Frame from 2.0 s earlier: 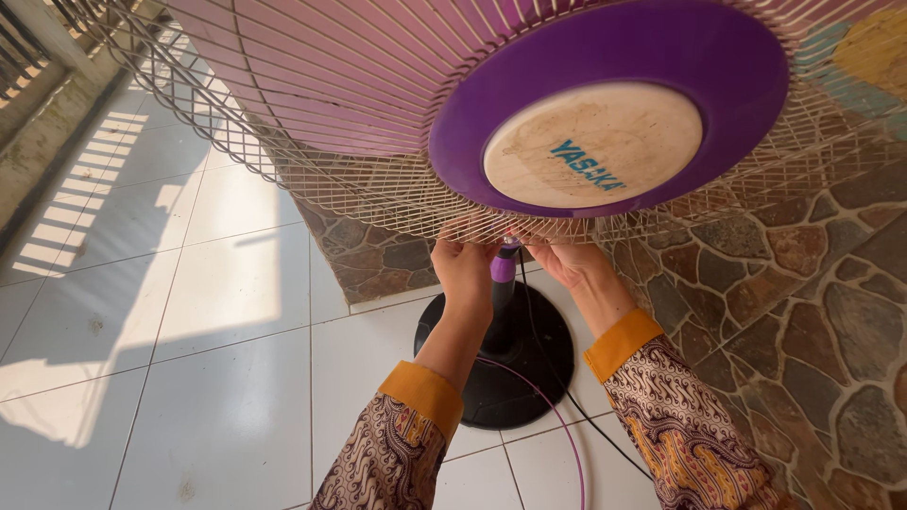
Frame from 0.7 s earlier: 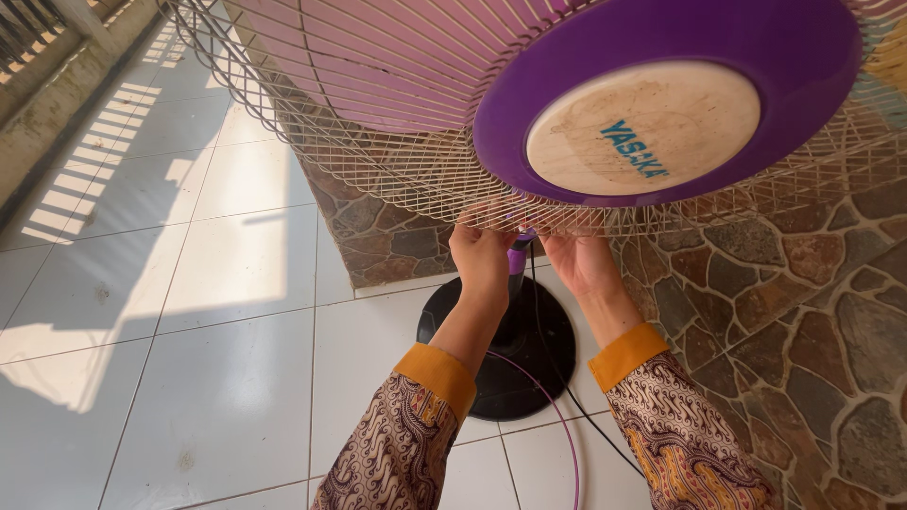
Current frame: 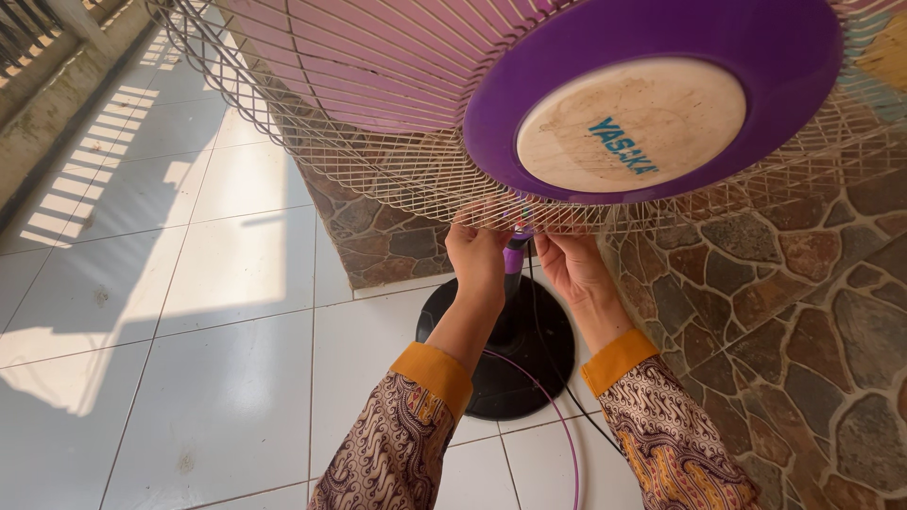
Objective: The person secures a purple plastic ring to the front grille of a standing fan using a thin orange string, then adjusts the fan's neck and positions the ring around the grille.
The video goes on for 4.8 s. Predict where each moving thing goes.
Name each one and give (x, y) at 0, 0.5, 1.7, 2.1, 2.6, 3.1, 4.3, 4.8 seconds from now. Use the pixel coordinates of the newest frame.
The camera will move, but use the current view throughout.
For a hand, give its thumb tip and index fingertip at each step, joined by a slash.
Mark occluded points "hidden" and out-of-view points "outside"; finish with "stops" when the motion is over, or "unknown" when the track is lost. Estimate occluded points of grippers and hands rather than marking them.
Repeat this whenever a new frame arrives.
right hand: (548, 226)/(556, 203) (545, 237)/(546, 230) (521, 243)/(520, 233) (553, 208)/(565, 193) (552, 203)/(558, 186) (545, 215)/(548, 192) (549, 206)/(555, 187) (552, 201)/(556, 183)

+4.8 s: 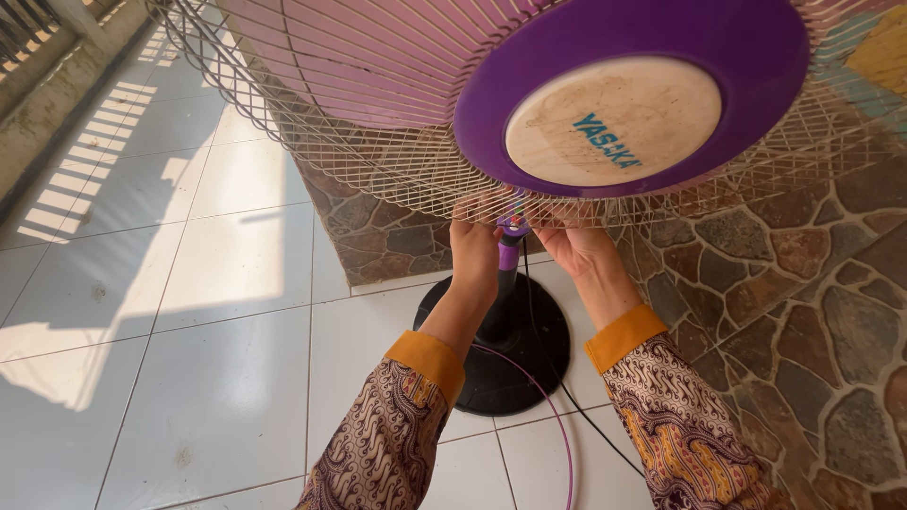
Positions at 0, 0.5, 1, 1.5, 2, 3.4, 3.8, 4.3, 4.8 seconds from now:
purple standing fan with wire grille: (612, 125) (608, 126) (612, 127) (596, 128) (600, 126) (568, 135) (557, 133) stops
left hand: (491, 216)/(490, 192) (489, 203)/(492, 193) (491, 204)/(498, 194) (507, 218)/(512, 209) (532, 222)/(528, 208) (514, 204)/(521, 209) (509, 205)/(506, 196) (514, 203)/(499, 205) (518, 212)/(514, 218)
right hand: (546, 197)/(550, 179) (544, 197)/(549, 176) (539, 218)/(550, 182) (538, 207)/(548, 179) (538, 202)/(538, 185) (526, 200)/(534, 182) stops

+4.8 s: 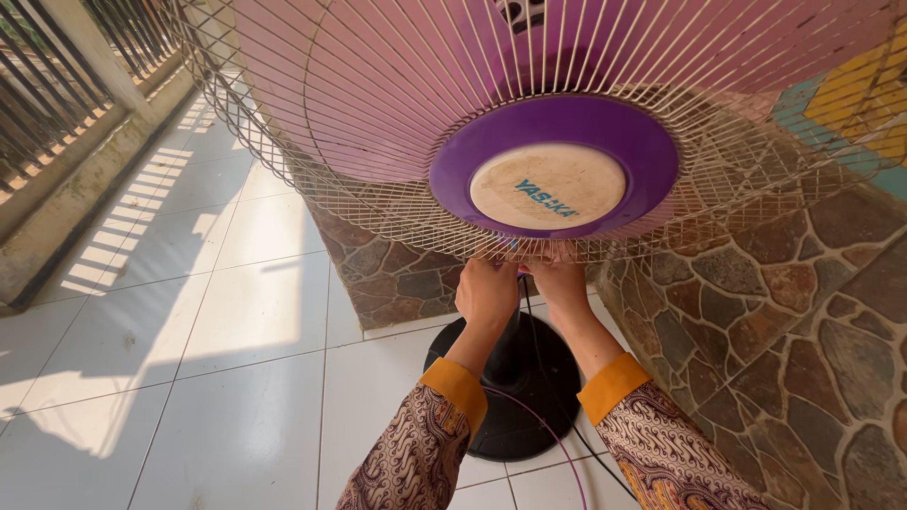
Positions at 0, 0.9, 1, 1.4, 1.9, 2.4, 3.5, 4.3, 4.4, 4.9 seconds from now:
left hand: (512, 261)/(510, 266) (496, 264)/(497, 266) (497, 265)/(499, 265) (501, 259)/(498, 250) (508, 255)/(504, 235) (510, 247)/(497, 235) (503, 255)/(492, 239) (507, 259)/(501, 242) (506, 261)/(507, 248) (503, 262)/(508, 249)

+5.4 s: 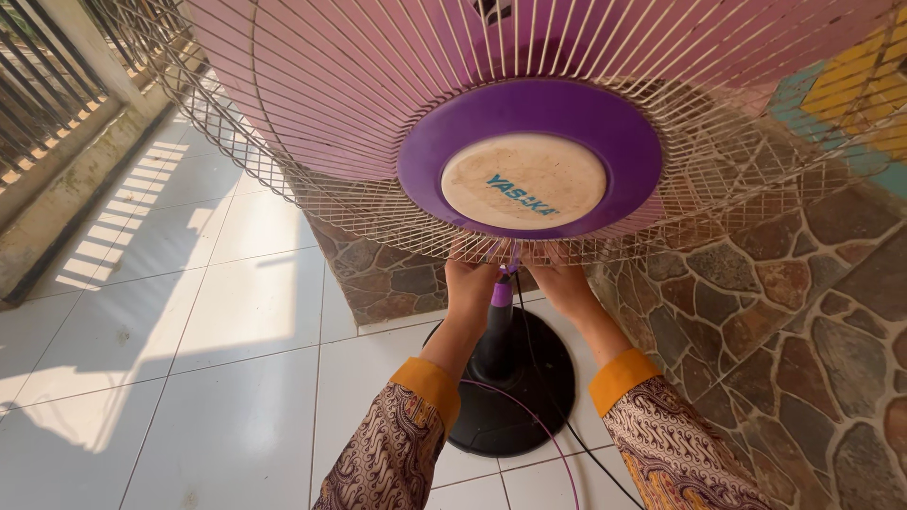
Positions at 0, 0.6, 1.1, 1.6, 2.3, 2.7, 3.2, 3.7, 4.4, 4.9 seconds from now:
purple standing fan with wire grille: (523, 183) (542, 188) (549, 194) (559, 196) (529, 188) (548, 177) (520, 183) (523, 186) (537, 182) (518, 184)
right hand: (522, 254)/(526, 229) (518, 254)/(533, 223) (522, 259)/(531, 226) (531, 259)/(538, 226) (519, 262)/(525, 249) (526, 260)/(526, 255) (521, 255)/(523, 246) (519, 246)/(512, 240) (522, 255)/(511, 249) (513, 256)/(518, 235)

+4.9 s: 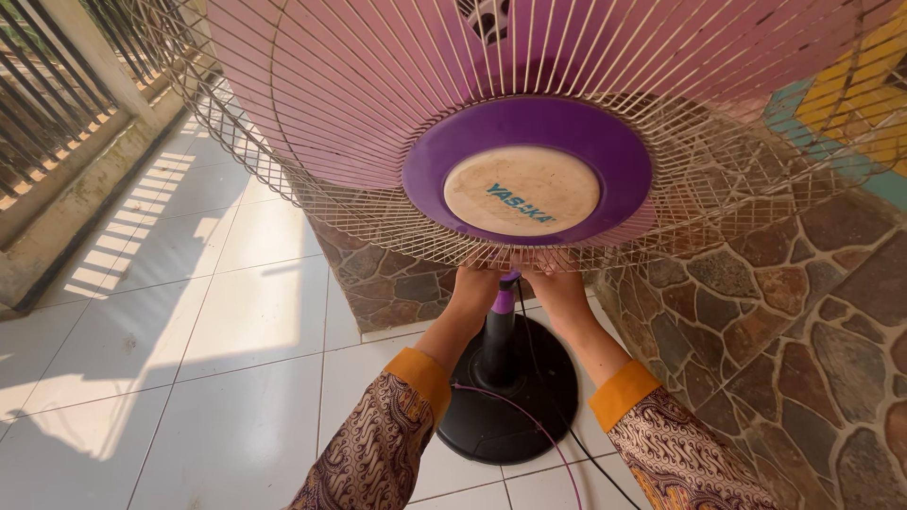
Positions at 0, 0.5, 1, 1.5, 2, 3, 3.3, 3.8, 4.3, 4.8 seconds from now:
left hand: (505, 267)/(511, 255) (505, 266)/(507, 254) (488, 263)/(493, 268) (494, 265)/(502, 258) (500, 260)/(503, 255) (495, 254)/(502, 256) (491, 253)/(501, 256) (495, 258)/(503, 255) (500, 266)/(508, 256) (497, 264)/(495, 258)
right hand: (517, 262)/(522, 241) (527, 258)/(530, 243) (533, 250)/(533, 248) (533, 239)/(531, 235) (520, 256)/(527, 235) (519, 245)/(510, 241) (520, 244)/(511, 244) (521, 252)/(518, 243) stops

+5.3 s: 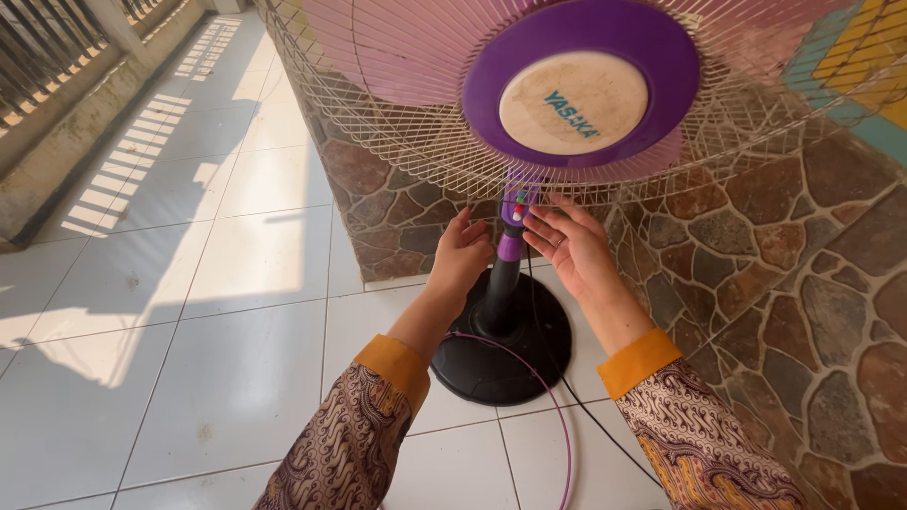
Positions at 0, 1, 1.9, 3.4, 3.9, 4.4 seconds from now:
purple plastic ring: (531, 382) (438, 422) (273, 196) outside hidden outside
left hand: (487, 246)/(468, 207) (362, 445)/(348, 441) (172, 219)/(165, 186) outside unknown
right hand: (550, 212)/(549, 193) (528, 398)/(518, 382) (699, 202)/(730, 186) outside unknown

